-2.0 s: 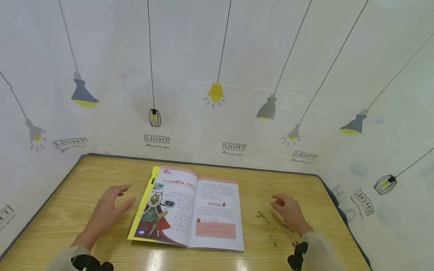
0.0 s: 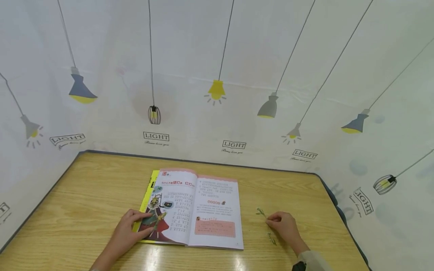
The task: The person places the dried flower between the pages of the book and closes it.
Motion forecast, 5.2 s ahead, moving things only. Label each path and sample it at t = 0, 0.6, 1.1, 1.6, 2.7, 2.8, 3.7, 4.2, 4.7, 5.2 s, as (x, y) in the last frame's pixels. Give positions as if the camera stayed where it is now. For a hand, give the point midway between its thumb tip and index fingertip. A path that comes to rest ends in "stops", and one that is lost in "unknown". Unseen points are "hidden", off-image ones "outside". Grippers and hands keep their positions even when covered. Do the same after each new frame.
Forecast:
branched green dried flower sprig: (262, 215) (261, 218) (260, 218) (260, 217) (259, 213) (258, 212) (234, 205) (221, 201) stops
right hand: (265, 217) (265, 218) (265, 218) (264, 216) (263, 212) (263, 212) (239, 206) (226, 204) stops

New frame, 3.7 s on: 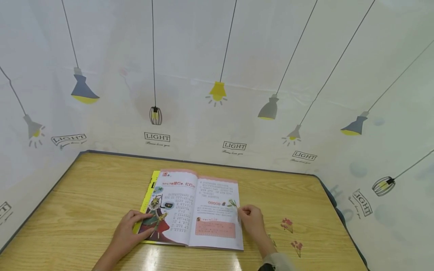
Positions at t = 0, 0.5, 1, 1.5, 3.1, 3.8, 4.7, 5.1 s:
branched green dried flower sprig: (234, 205) (222, 202) (220, 203) stops
right hand: (239, 207) (227, 204) (225, 205) (224, 206) (237, 204) stops

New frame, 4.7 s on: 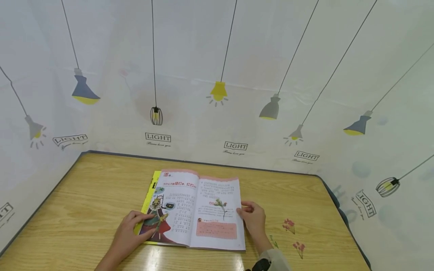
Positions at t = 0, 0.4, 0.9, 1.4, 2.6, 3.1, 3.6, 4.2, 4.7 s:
branched green dried flower sprig: (222, 206) (222, 206) (222, 206) (222, 203) (201, 205) (200, 204) (198, 204) (196, 204) hidden
right hand: (239, 203) (240, 203) (240, 203) (240, 200) (231, 189) (226, 185) (217, 181) (204, 179) (191, 178)

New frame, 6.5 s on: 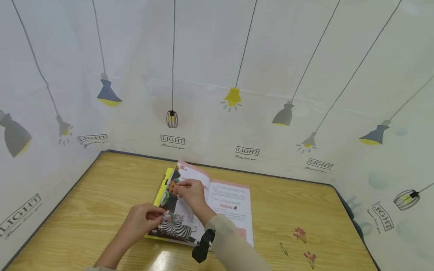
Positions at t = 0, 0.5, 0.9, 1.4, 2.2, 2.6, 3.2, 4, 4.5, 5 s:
left hand: (167, 211) (163, 218) stops
right hand: (178, 184) (199, 185) (219, 185) (254, 189) (284, 219) (285, 237) (284, 245) stops

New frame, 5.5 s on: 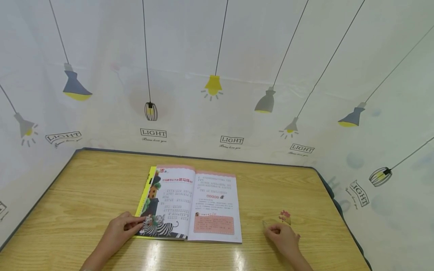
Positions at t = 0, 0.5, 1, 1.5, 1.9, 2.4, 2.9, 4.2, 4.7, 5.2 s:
small green dried flower sprig: (264, 225) (252, 217) (238, 208) (225, 200) (220, 198) stops
right hand: (264, 226) (252, 219) (240, 210) (227, 202) (222, 200) (220, 201) (220, 201) (236, 195) stops

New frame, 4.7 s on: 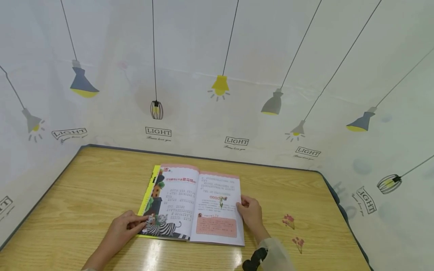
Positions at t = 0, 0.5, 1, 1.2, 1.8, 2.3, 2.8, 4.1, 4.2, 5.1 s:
small green dried flower sprig: (222, 202) (222, 202) (222, 202) (222, 202) (222, 202) (222, 202) (222, 202) (221, 197) (220, 196) (209, 196)
right hand: (239, 197) (239, 195) (240, 194) (240, 194) (239, 197) (240, 198) (240, 194) (240, 189) (240, 188) (231, 180)

